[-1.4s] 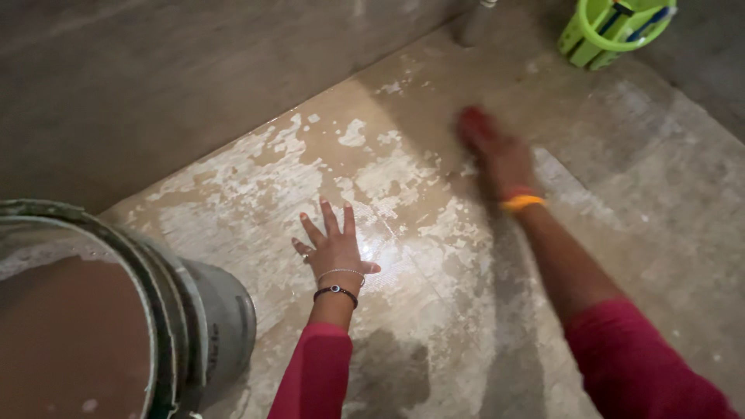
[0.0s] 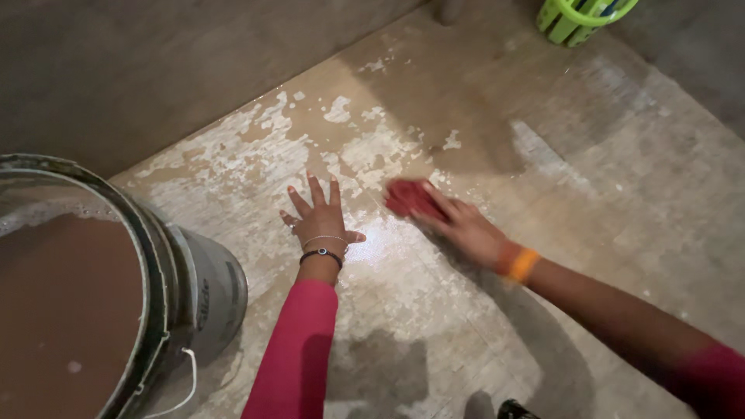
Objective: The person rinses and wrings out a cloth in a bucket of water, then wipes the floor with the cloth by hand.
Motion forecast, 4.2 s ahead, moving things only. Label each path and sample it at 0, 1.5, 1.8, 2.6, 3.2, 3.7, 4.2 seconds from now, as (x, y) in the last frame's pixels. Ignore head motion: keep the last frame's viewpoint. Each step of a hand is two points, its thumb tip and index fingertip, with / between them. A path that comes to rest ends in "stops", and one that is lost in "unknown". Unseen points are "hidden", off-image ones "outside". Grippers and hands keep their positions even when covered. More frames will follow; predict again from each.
red cloth: (412, 199) (369, 214) (428, 161) (449, 199) (692, 358) (593, 308) (533, 237)
left hand: (363, 246)/(333, 177) (363, 248)/(320, 186) (366, 247)/(322, 185) (369, 240)/(348, 191) (480, 272)/(502, 247) (468, 281)/(485, 250) (519, 282)/(539, 250)
right hand: (447, 234)/(413, 213) (387, 246)/(357, 216) (433, 173)/(422, 158) (453, 209)/(458, 190) (714, 355)/(696, 341) (570, 319)/(615, 300) (535, 251)/(533, 230)

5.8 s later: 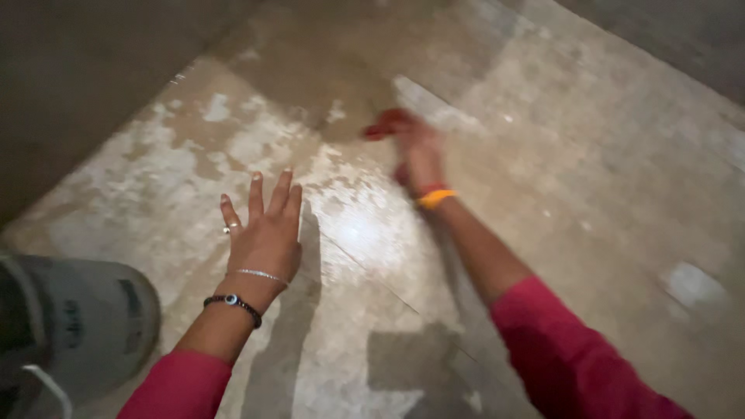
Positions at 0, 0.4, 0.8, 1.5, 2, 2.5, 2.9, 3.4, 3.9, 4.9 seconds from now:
red cloth: (392, 128) (520, 138) (261, 208) outside outside outside outside outside outside outside
grey bucket with wire handle: (64, 332) (64, 332) (64, 332) (64, 332) outside outside outside outside outside outside
left hand: (280, 239)/(293, 188) (217, 250)/(220, 202) (201, 267)/(200, 235) outside outside outside outside outside outside outside
right hand: (401, 123)/(382, 122) (525, 143)/(527, 142) (269, 244)/(260, 218) outside outside outside outside outside outside unknown

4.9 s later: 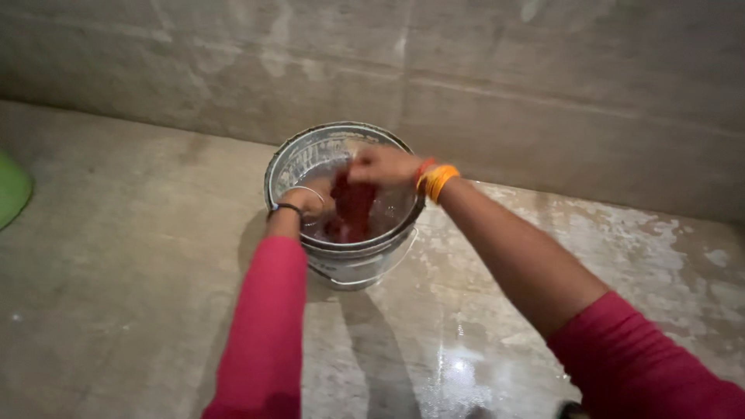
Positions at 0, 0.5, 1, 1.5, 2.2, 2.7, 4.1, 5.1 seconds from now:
red cloth: (352, 204) (365, 156) (371, 195) (356, 209) (371, 221) (370, 148) (377, 181) (373, 199)
left hand: (332, 209)/(338, 194) (366, 218)/(362, 195) (329, 164)/(318, 145) (335, 185)/(326, 179) (343, 226)/(340, 214) (350, 189)/(350, 172) (329, 206)/(326, 197) (328, 196)/(326, 180)
right hand: (352, 174)/(349, 174) (342, 103)/(354, 101) (354, 193)/(344, 154) (344, 181)/(347, 174) (382, 218)/(382, 213) (383, 88)/(375, 75) (368, 138)/(372, 121) (365, 185)/(355, 179)

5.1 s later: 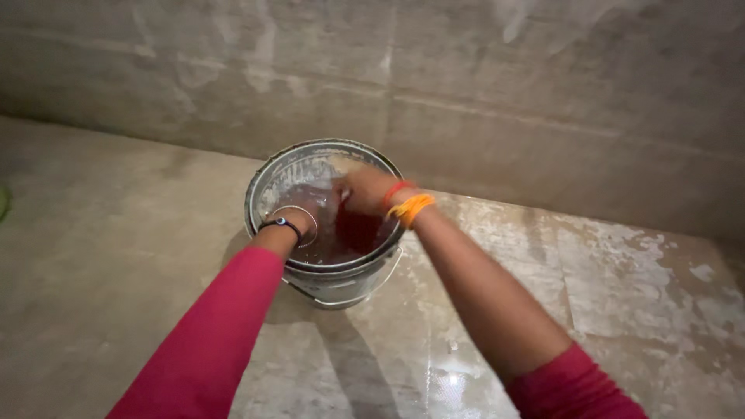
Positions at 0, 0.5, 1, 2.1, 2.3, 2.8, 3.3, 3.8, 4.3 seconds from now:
red cloth: (356, 223) (345, 204) (357, 246) (368, 166) (343, 161) (370, 155) (338, 198) (323, 223) (360, 188)
left hand: (312, 218)/(311, 201) (323, 235)/(324, 203) (330, 244)/(333, 235) (328, 168)/(329, 140) (340, 142)/(344, 107) (357, 152)/(356, 120) (325, 177)/(332, 177) (344, 194)/(340, 209) (353, 163)/(362, 172)
right hand: (348, 210)/(338, 204) (339, 153)/(333, 163) (365, 240)/(365, 237) (431, 148)/(426, 147) (388, 144)/(370, 169) (397, 136)/(375, 128) (335, 173)/(325, 168) (321, 205)/(319, 201) (378, 146)/(367, 160)

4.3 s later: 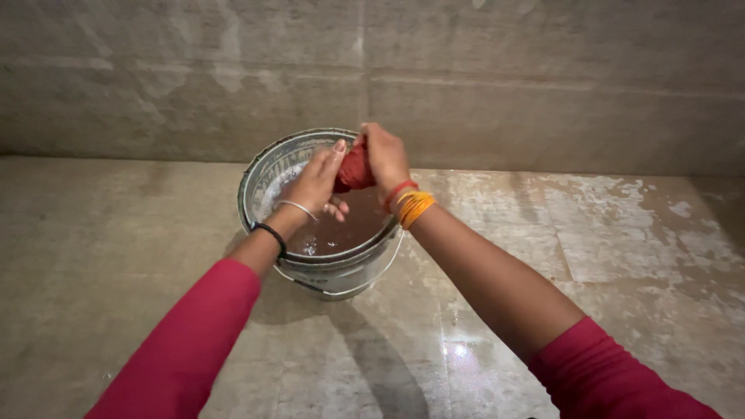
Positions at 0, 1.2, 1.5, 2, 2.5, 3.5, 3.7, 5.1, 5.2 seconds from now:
red cloth: (354, 168) (391, 157) (420, 147) (546, 158) (617, 201) (643, 217) (653, 227) (587, 197) (561, 203)
left hand: (345, 142)/(353, 152) (386, 141)/(371, 123) (401, 180)/(399, 145) (528, 181)/(499, 170) (544, 239)/(527, 216) (620, 208)/(608, 189) (630, 213)/(617, 198) (564, 271)/(556, 215) (564, 272)/(555, 216)
right hand: (367, 123)/(357, 139) (393, 121)/(380, 140) (461, 134)/(449, 116) (566, 141)/(561, 117) (622, 178)/(629, 163) (663, 210)/(669, 204) (667, 202)/(679, 197) (582, 218)/(588, 194) (561, 228)/(552, 208)

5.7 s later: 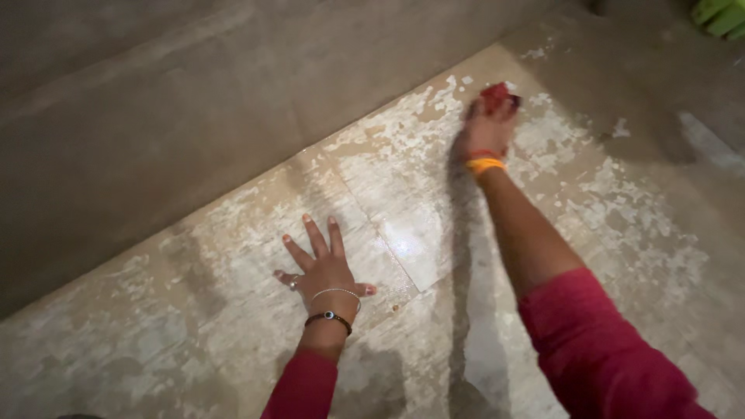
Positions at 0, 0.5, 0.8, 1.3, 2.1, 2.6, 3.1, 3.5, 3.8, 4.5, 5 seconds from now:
red cloth: (498, 99) (323, 160) (450, 107) (260, 215) (264, 232) (686, 201) (427, 117) (532, 112) outside (350, 259) outside
left hand: (374, 294)/(331, 217) (368, 293)/(327, 217) (374, 293)/(329, 217) (368, 295)/(327, 241) (348, 275)/(296, 244) (435, 264)/(403, 185) (447, 267)/(424, 193) (448, 269)/(425, 192) (451, 271)/(426, 195) (375, 264)/(383, 228) (442, 342)/(426, 273)
right hand: (473, 116)/(484, 95) (332, 172)/(315, 154) (435, 132)/(441, 101) (276, 222)/(246, 211) (292, 242)/(264, 227) (667, 192)/(677, 186) (429, 141)/(431, 121) (533, 136)/(532, 126) (721, 245)/outside (353, 275)/(348, 251) (718, 300)/outside

